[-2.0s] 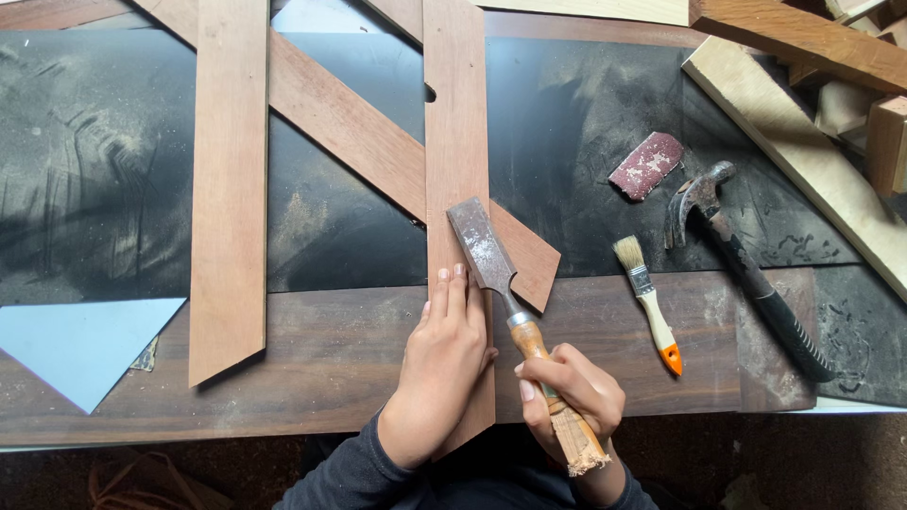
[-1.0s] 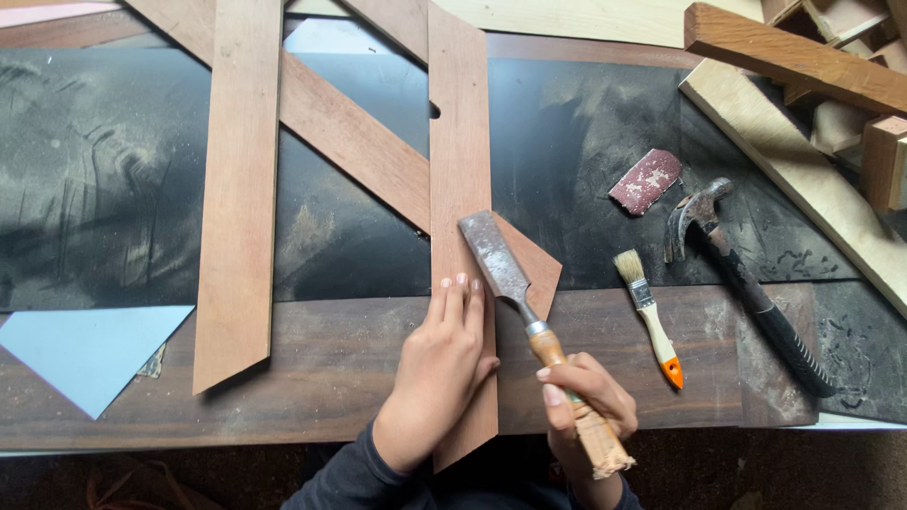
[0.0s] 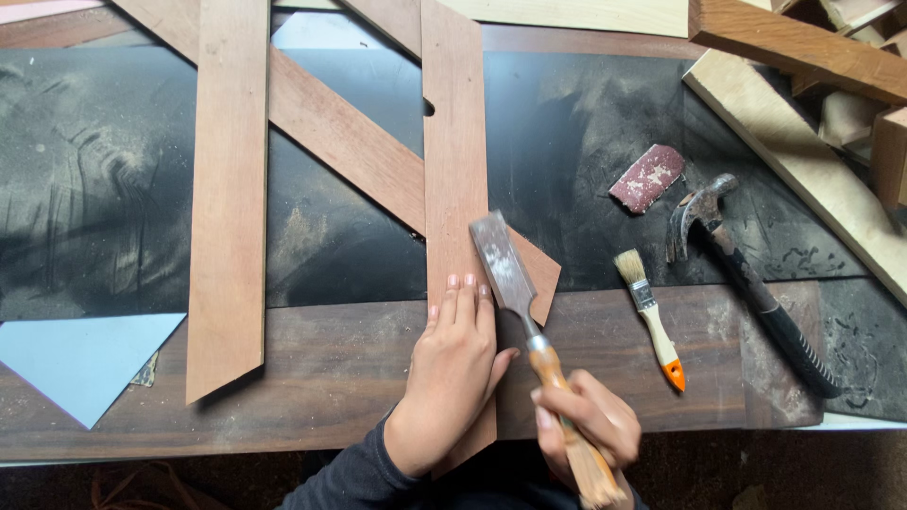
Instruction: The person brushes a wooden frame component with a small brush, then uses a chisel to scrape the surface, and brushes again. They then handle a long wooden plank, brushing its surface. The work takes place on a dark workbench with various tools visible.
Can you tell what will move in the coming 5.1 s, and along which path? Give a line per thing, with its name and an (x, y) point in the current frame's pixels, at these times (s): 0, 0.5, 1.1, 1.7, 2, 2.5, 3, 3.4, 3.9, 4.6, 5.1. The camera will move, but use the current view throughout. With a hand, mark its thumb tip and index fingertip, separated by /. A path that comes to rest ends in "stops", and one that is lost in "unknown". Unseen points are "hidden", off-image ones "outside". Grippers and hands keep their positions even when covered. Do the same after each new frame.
wide chisel with wooden handle: (537, 343) (524, 323) (538, 326) (551, 335) (546, 327) (569, 347) (576, 349) (599, 345) (640, 316) (625, 306) (616, 285)
small brush with orange-tipped handle: (652, 317) (652, 317) (652, 317) (652, 317) (652, 317) (652, 317) (652, 317) (652, 317) (652, 317) (652, 317) (687, 305)
left hand: (510, 355)/(479, 285) (504, 346)/(478, 279) (505, 344)/(479, 279) (504, 343)/(477, 277) (503, 340)/(479, 273) (504, 339)/(479, 276) (562, 345)/(549, 300) (582, 363)/(596, 309) (629, 358)/(659, 305) (605, 330)/(643, 307) (604, 343)/(625, 309)
right hand: (545, 404)/(544, 391) (529, 384)/(529, 372) (546, 387)/(544, 372) (563, 394)/(561, 382) (553, 382)/(551, 370) (584, 407)/(583, 393) (593, 410)/(592, 399) (602, 400)/(602, 388) (636, 368)/(638, 354) (656, 355)/(688, 322) (704, 334)/(715, 318)

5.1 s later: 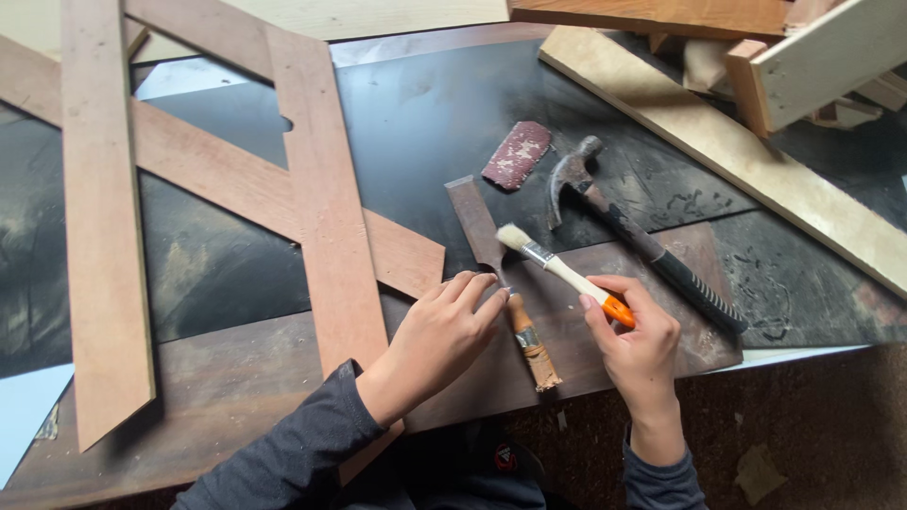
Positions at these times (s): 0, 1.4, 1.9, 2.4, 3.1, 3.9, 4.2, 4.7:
small brush with orange-tipped handle: (565, 273) (387, 240) (380, 235) (382, 212) (372, 208) (366, 230) (388, 212) (367, 222)
left hand: (489, 325)/(499, 288) (386, 343)/(356, 293) stops
right hand: (585, 298)/(594, 281) (380, 218)/(380, 221) (373, 210)/(373, 220) (380, 204)/(380, 205) (368, 210)/(371, 203) (366, 213)/(361, 220) (387, 199)/(387, 203) (365, 209)/(365, 212)

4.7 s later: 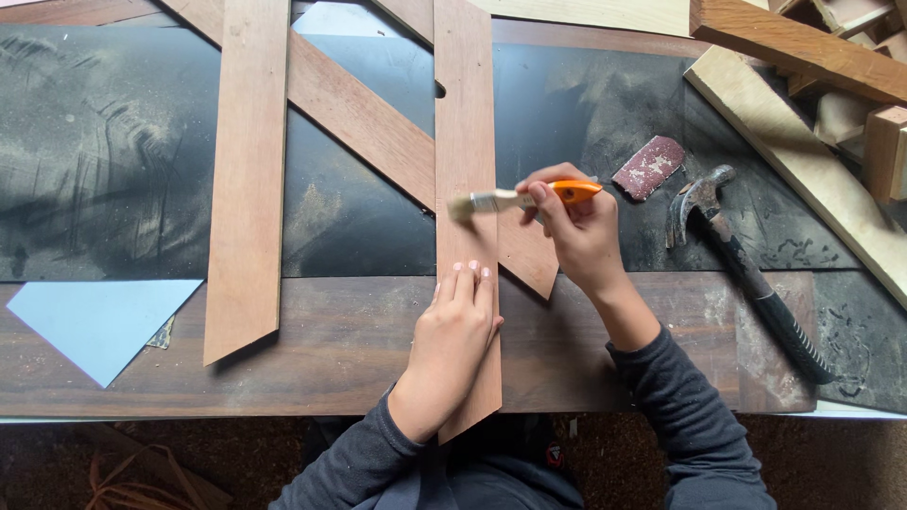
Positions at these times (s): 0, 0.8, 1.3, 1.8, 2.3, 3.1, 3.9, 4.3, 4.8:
small brush with orange-tipped handle: (522, 200) (535, 162) (513, 201) (532, 184) (552, 181) (539, 199) (537, 169) (551, 167) (503, 210)
right hand: (536, 187)/(524, 190) (540, 169)/(531, 157) (529, 179)/(511, 185) (550, 171)/(536, 176) (572, 171)/(553, 175) (553, 176)/(541, 185) (546, 177)/(537, 168) (566, 169)/(551, 163) (520, 182)/(502, 189)

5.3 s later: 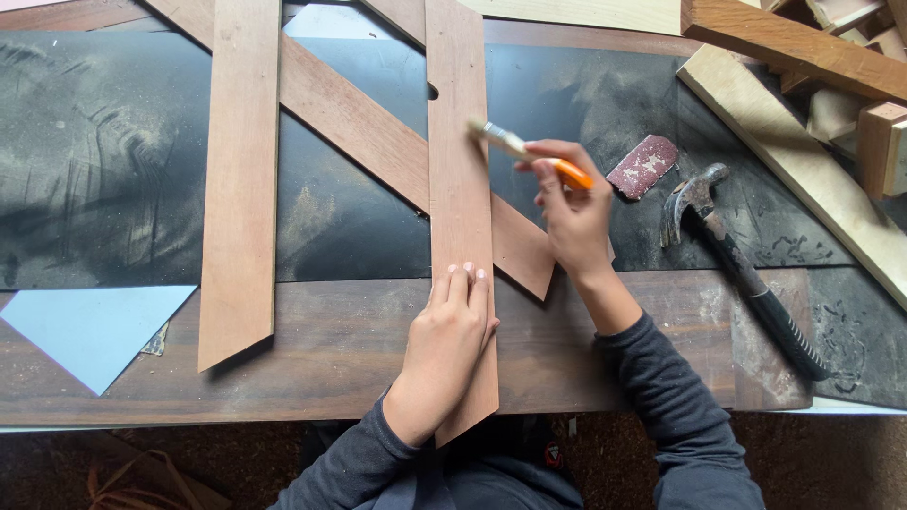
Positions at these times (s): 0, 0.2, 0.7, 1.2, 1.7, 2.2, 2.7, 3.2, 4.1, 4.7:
small brush with orange-tipped handle: (527, 153) (522, 194) (543, 179) (549, 179) (569, 170) (570, 195) (691, 212) (672, 275) (671, 285) (655, 288)
wooden frame of crossed slats: (354, 123) (354, 124) (355, 123) (354, 124) (353, 124) (353, 124) (353, 125) (354, 128) (374, 128) (368, 131)
left hand: (493, 321)/(478, 268) (491, 324)/(476, 270) (494, 322)/(477, 268) (493, 317)/(477, 265) (466, 299)/(457, 254) (467, 299)/(457, 258) (497, 303)/(455, 256) (489, 304)/(464, 250) (488, 305)/(463, 246) (493, 290)/(438, 214)
right hand: (540, 164)/(529, 155) (548, 164)/(529, 173) (564, 158)/(549, 166) (572, 161)/(557, 168) (595, 159)/(576, 164) (600, 172)/(579, 181) (740, 203)/(717, 204) (700, 289)/(692, 278) (663, 308)/(671, 282) (656, 319)/(668, 297)

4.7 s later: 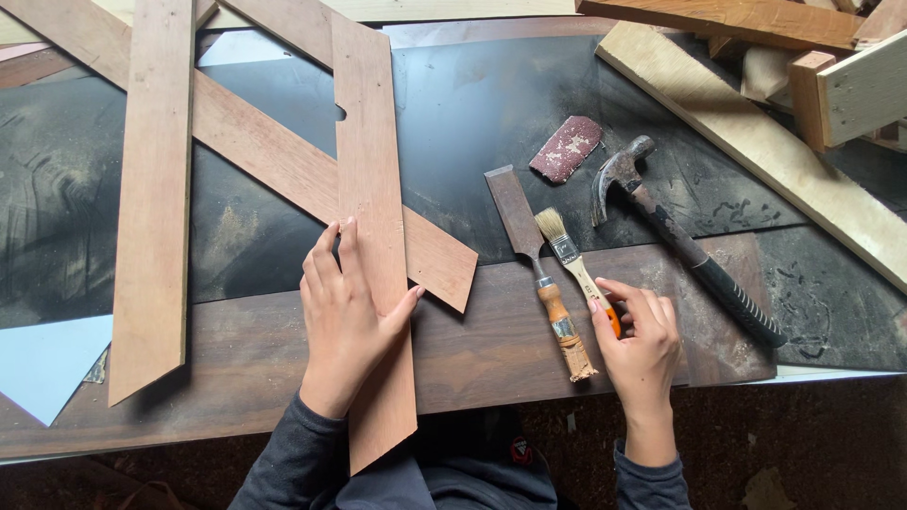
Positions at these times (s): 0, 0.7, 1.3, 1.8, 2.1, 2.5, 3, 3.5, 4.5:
wooden frame of crossed slats: (265, 150) (263, 147) (267, 154) (273, 160) (276, 168) (284, 178) stops
left hand: (417, 291)/(347, 222) (411, 292)/(353, 223) (410, 302)/(362, 238) (413, 318)/(367, 252) (405, 340)/(364, 268) (407, 351)/(371, 283) (440, 349)/(419, 279) (484, 327)/(486, 266) (460, 283)/(450, 218)
right hand: (592, 304)/(600, 281) (555, 319)/(576, 288) (548, 319)/(568, 290) (549, 317)/(567, 292) (548, 319)/(567, 294) (545, 317)/(563, 292) stops

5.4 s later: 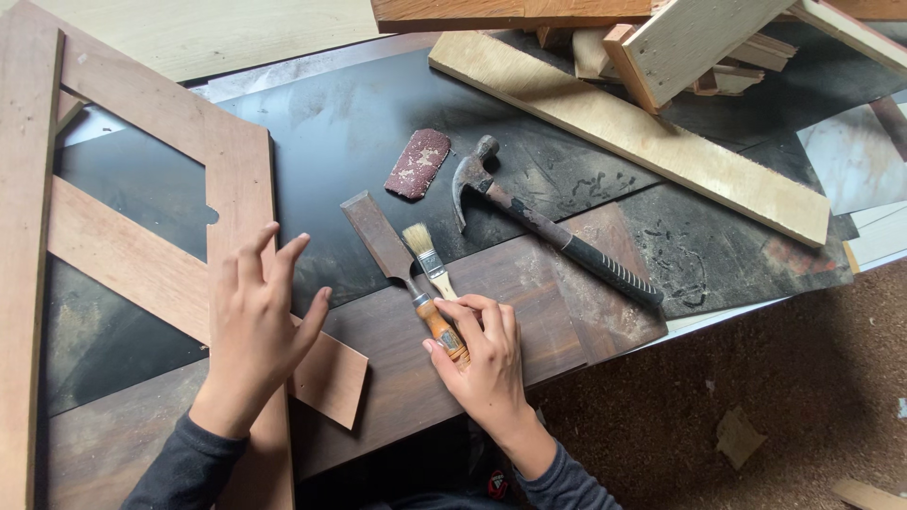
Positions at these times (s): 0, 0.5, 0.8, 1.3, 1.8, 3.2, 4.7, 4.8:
left hand: (323, 291)/(296, 238) (404, 352)/(411, 283) (400, 372)/(397, 293) (402, 381)/(406, 302) (409, 383)/(418, 307) (438, 317)/(481, 272) (570, 287)/(603, 222) (598, 278)/(624, 209)
right hand: (428, 344)/(441, 301) (436, 344)/(443, 301) (441, 335)/(451, 298) (445, 325)/(456, 289) (451, 318)/(460, 285) (547, 290)/(556, 265) (642, 195)/(661, 169) (636, 195)/(666, 161)

